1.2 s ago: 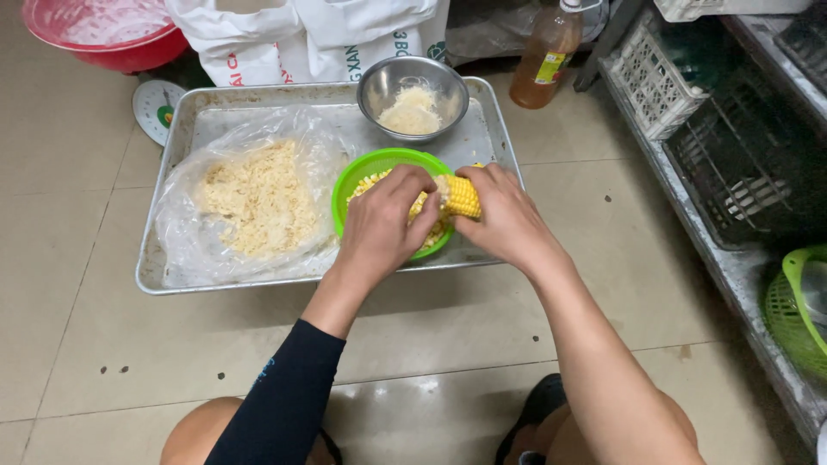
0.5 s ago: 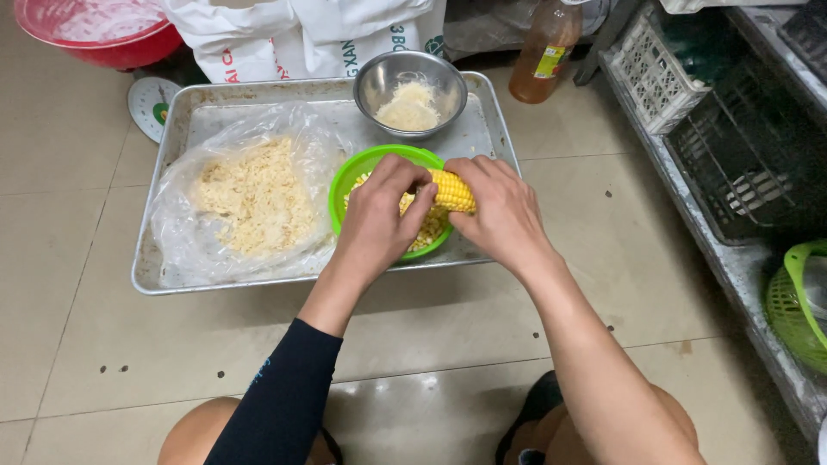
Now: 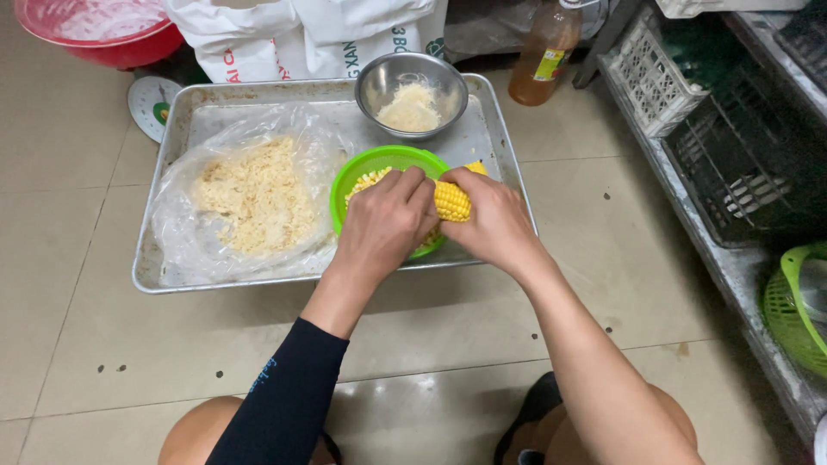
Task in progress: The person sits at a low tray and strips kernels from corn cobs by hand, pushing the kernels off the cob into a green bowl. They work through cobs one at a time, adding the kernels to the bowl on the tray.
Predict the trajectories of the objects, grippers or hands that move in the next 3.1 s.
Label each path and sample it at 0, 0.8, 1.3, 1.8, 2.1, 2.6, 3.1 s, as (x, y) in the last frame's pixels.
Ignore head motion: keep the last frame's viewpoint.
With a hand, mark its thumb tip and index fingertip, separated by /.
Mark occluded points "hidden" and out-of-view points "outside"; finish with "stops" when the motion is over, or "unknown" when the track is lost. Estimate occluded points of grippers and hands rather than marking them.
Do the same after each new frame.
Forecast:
right hand: (448, 220)/(446, 181) (459, 215)/(460, 171) (449, 221)/(444, 176) (435, 223)/(439, 182) (461, 211)/(456, 166) (450, 220)/(440, 173) (446, 227)/(438, 180)

